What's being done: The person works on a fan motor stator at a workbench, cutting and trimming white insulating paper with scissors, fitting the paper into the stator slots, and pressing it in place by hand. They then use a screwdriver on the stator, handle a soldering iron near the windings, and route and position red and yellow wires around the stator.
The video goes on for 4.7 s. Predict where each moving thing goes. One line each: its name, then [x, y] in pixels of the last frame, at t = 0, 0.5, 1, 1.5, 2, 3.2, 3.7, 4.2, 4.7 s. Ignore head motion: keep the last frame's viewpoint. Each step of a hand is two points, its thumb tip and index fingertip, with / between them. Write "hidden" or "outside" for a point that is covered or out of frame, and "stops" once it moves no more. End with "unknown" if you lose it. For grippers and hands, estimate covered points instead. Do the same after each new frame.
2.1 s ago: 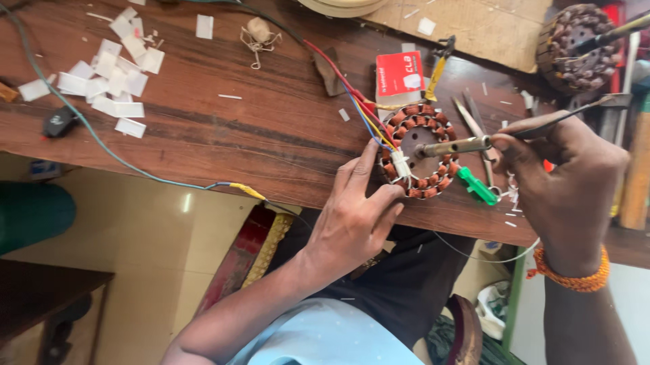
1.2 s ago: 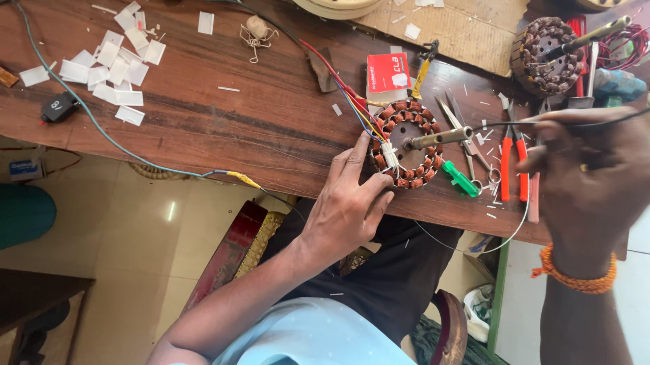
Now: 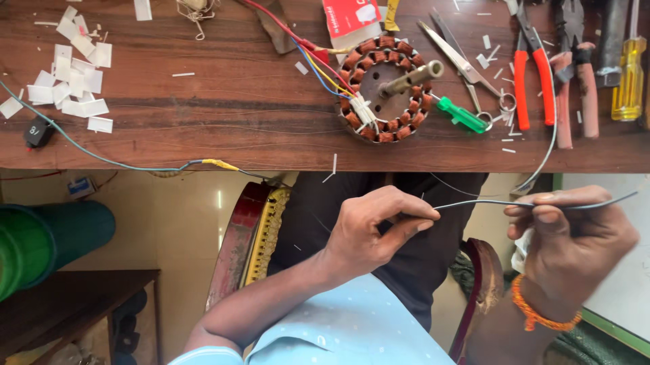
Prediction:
short black wire: [533, 206] [483, 234] [456, 219] [480, 196] [467, 202] [586, 165] [588, 45] [572, 68] outside
left hand: [427, 223]/[434, 206] [398, 234]/[402, 226] [375, 215]/[373, 211] [416, 209]/[423, 198] [411, 164]/[426, 162] [377, 146]/[378, 138] [350, 150]/[354, 137] [355, 150]/[358, 134] [366, 152]/[366, 134]
right hand: [551, 211]/[547, 217] [430, 243]/[430, 230] [414, 220]/[407, 219] [427, 193]/[409, 193] [450, 186]/[448, 175] [597, 168]/[573, 175] [605, 49]/[602, 49] [518, 64]/[534, 57] [451, 15]/[481, 8]

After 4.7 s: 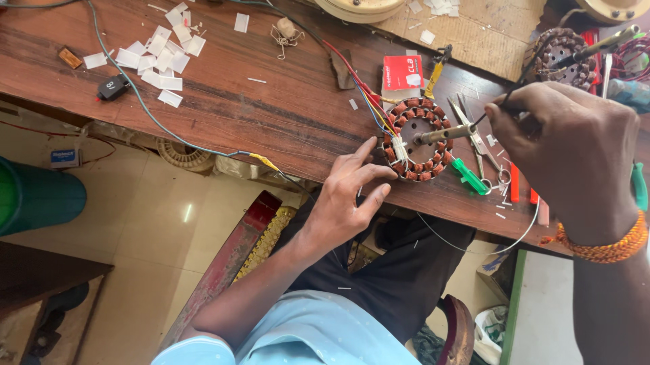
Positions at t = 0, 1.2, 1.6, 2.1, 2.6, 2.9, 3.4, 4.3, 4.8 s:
short black wire: [510, 93] [545, 106] [532, 109] [516, 116] [491, 104] [470, 119] [457, 116] [470, 127] hidden
left hand: [387, 191]/[391, 176] [398, 197]/[402, 181] [394, 191]/[396, 177] [427, 137]/[453, 100] [413, 133]/[454, 86] [401, 140]/[441, 90] [406, 140]/[445, 85] [396, 141]/[433, 81] [405, 111]/[463, 69]
right hand: [489, 103]/[511, 105] [500, 121]/[508, 121] [493, 133]/[509, 134] [479, 124]/[491, 125] [454, 123]/[472, 121] [438, 124]/[458, 122] [444, 114]/[464, 116] [454, 121]/[470, 120] [429, 115]/[426, 101]

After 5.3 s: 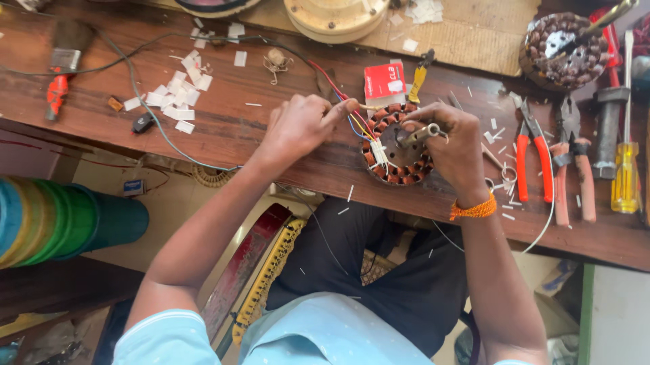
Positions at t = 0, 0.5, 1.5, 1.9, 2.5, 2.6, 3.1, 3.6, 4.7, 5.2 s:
copper-wound fan stator with shaft and coloured leads: [398, 145] [394, 145] [404, 151] [401, 155] [411, 150] [413, 150] [420, 153] [421, 154] [418, 150] [417, 148]
short black wire: hidden hidden hidden hidden [467, 131] [471, 130] [490, 136] [491, 135] [474, 145] [463, 127]
left hand: [355, 105]/[329, 125] [409, 79]/[422, 78] [420, 129]/[425, 120] [406, 135]/[413, 120] [423, 125]/[427, 116] [423, 125]/[428, 116] [425, 132]/[435, 122] [429, 129]/[441, 121] [420, 133]/[437, 117] [426, 121]/[431, 111]
right hand: [410, 124]/[408, 118] [410, 125]/[406, 113] [437, 126]/[427, 135] [419, 118]/[412, 127] [440, 127]/[437, 112] [437, 128]/[436, 111] [468, 139]/[455, 124] [459, 137]/[452, 118] [447, 123]/[442, 135] [447, 135]/[438, 115]

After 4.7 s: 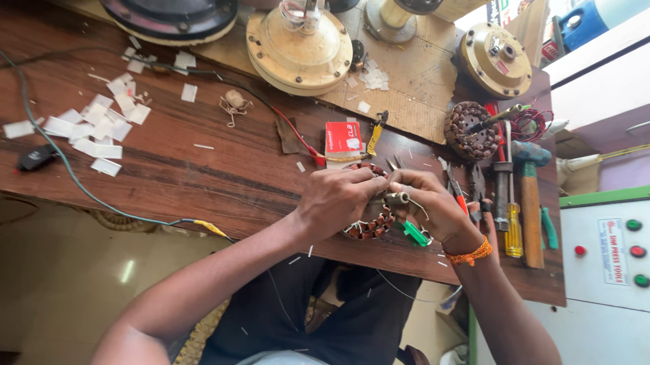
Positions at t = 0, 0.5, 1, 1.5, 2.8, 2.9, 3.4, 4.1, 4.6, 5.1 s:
copper-wound fan stator with shaft and coloured leads: [368, 205] [365, 202] [361, 200] [355, 195] [355, 200] [354, 198] [362, 202] stops
short black wire: [413, 203] [405, 187] [392, 189] hidden hidden hidden [392, 182] [387, 169] [396, 171] [389, 186]
left hand: [371, 190]/[387, 179] [375, 180]/[379, 170] [367, 187]/[389, 176] [347, 166]/[354, 166] [331, 197]/[327, 190] [334, 208]/[326, 201] [383, 186]/[385, 155] [384, 186]/[387, 176] [385, 185]/[385, 173] [375, 191]/[387, 178]
right hand: [391, 182]/[386, 192] [390, 191]/[385, 175] [393, 176]/[383, 177] [389, 195]/[388, 175] [362, 186]/[359, 176] [366, 181]/[366, 171] [397, 168]/[397, 162] [351, 211]/[370, 189] [336, 218]/[360, 197] [375, 199]/[379, 192]

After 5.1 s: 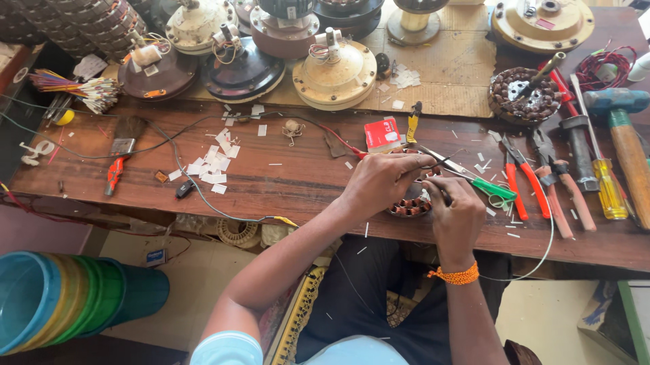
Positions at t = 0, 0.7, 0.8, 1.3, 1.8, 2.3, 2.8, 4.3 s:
copper-wound fan stator with shaft and coloured leads: [411, 184] [409, 183] [408, 183] [408, 186] [405, 184] [399, 186] [400, 185] [390, 187]
short black wire: [435, 164] [432, 169] [429, 173] [440, 177] [436, 197] [422, 204] [450, 196] [457, 205]
left hand: [422, 171]/[431, 157] [421, 173]/[431, 158] [419, 172]/[432, 159] [413, 187]/[416, 162] [400, 184]/[410, 170] [405, 188]/[417, 172] [410, 187]/[419, 171] [417, 184]/[418, 173]
right hand: [428, 181]/[431, 174] [413, 187]/[420, 183] [412, 186]/[418, 183] [423, 191]/[428, 186] [430, 197]/[431, 184] [413, 193]/[417, 189] [412, 204]/[415, 191] [404, 211]/[411, 205]

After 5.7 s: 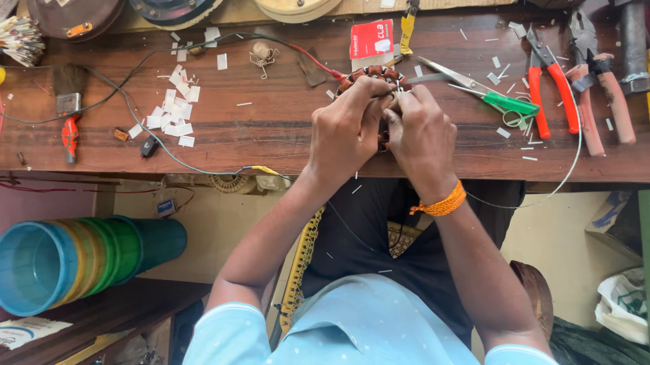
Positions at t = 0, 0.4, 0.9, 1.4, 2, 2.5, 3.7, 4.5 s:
copper-wound fan stator with shaft and coloured leads: [374, 108] [378, 108] [375, 115] [378, 120] [383, 120] stops
short black wire: [427, 79] [457, 124] [458, 111] [429, 98] [442, 148] [436, 151] [508, 12] [488, 19]
left hand: [384, 98]/[384, 87] [388, 89]/[387, 78] [390, 114]/[395, 103] [398, 118]/[391, 85] [408, 118]/[415, 103] [410, 121]/[407, 95] [416, 115]/[416, 101] [395, 96]/[397, 23]
right hand: [386, 112]/[395, 109] [395, 125]/[399, 117] [394, 128]/[403, 118] [400, 128]/[403, 115] [403, 156]/[405, 138] [401, 157]/[401, 144] [515, 15]/[522, 15] [401, 98]/[403, 86]

